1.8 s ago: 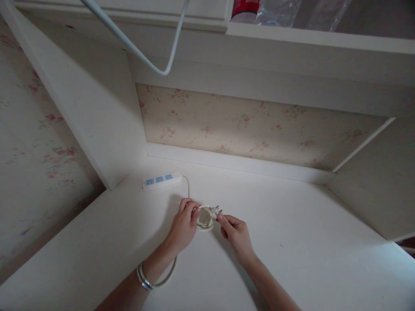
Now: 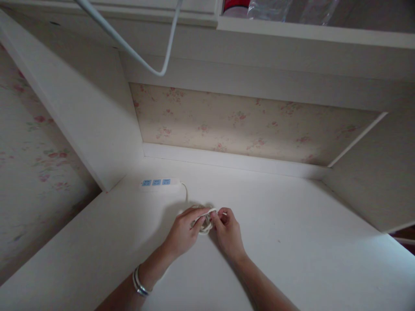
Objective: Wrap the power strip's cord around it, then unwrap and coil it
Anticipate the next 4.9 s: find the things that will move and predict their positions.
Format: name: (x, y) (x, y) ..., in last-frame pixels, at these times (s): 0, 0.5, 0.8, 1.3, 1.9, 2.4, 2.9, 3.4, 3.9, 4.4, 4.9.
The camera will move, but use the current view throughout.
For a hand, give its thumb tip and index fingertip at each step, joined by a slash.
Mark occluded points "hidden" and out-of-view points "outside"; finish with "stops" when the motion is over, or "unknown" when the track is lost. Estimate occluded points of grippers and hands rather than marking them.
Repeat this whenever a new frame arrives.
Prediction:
left hand: (204, 218)/(211, 210) (200, 210)/(204, 207) (201, 216)/(204, 204) (200, 217)/(208, 211) (188, 199)/(188, 200) (194, 205)/(191, 202) (189, 203)/(183, 206) (188, 202)/(188, 197) (195, 209)/(197, 200) (194, 212)/(191, 215) (199, 214)/(198, 218)
right hand: (214, 214)/(216, 215) (214, 214)/(216, 212) (213, 216)/(213, 211) (211, 219)/(209, 208) (224, 208)/(221, 208) (232, 203)/(229, 207) (230, 204)/(230, 206) (219, 210)/(221, 206) (223, 210)/(224, 202) (226, 208)/(226, 201) (224, 209)/(225, 198)

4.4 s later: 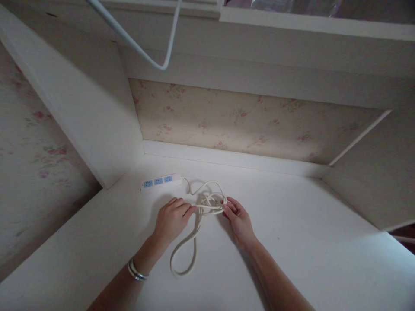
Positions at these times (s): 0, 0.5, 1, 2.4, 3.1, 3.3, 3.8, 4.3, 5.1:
left hand: (194, 209)/(191, 212) (198, 212)/(198, 215) (199, 211)/(199, 215) (205, 220)/(207, 214) (205, 214)/(210, 206) (204, 213)/(210, 203) (202, 219)/(212, 210) (211, 224)/(218, 219) (188, 204)/(193, 194)
right hand: (225, 205)/(225, 199) (223, 206)/(224, 196) (223, 206)/(224, 199) (213, 211)/(211, 212) (222, 203)/(221, 205) (222, 202)/(223, 203) (238, 194)/(236, 192) (243, 181)/(239, 181) (199, 240)/(202, 240)

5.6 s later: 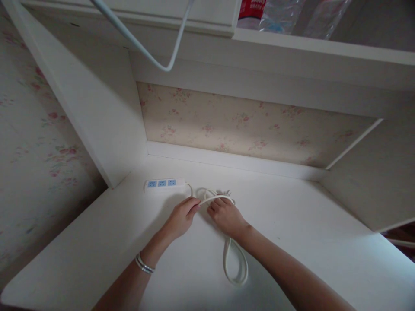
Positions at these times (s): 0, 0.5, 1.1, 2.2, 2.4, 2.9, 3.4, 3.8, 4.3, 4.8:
white power strip with cord: (165, 184) (165, 185) (165, 184) (151, 177) stops
left hand: (199, 206)/(203, 207) (200, 212)/(208, 208) (214, 233)/(204, 242) (192, 209)/(199, 204) (211, 216)/(214, 207) (213, 211)/(215, 209) (214, 211)/(213, 212) (202, 201)/(205, 207) (212, 209)/(211, 210) (207, 204)/(208, 212)
right hand: (211, 214)/(210, 214) (229, 233)/(225, 239) (220, 200)/(222, 197) (245, 195)/(243, 203) (236, 204)/(230, 206) (235, 202)/(225, 207) (254, 197)/(254, 195) (250, 199)/(251, 196) (239, 204)/(240, 201) (245, 200)/(242, 197)

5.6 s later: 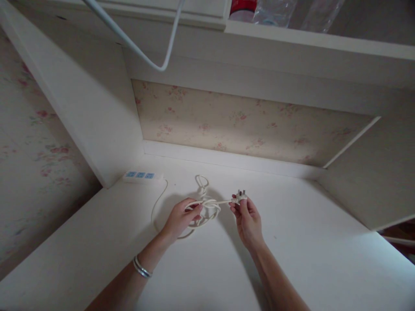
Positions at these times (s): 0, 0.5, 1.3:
right hand: (243, 200)/(238, 196) (225, 209)/(228, 199) (214, 219)/(210, 209)

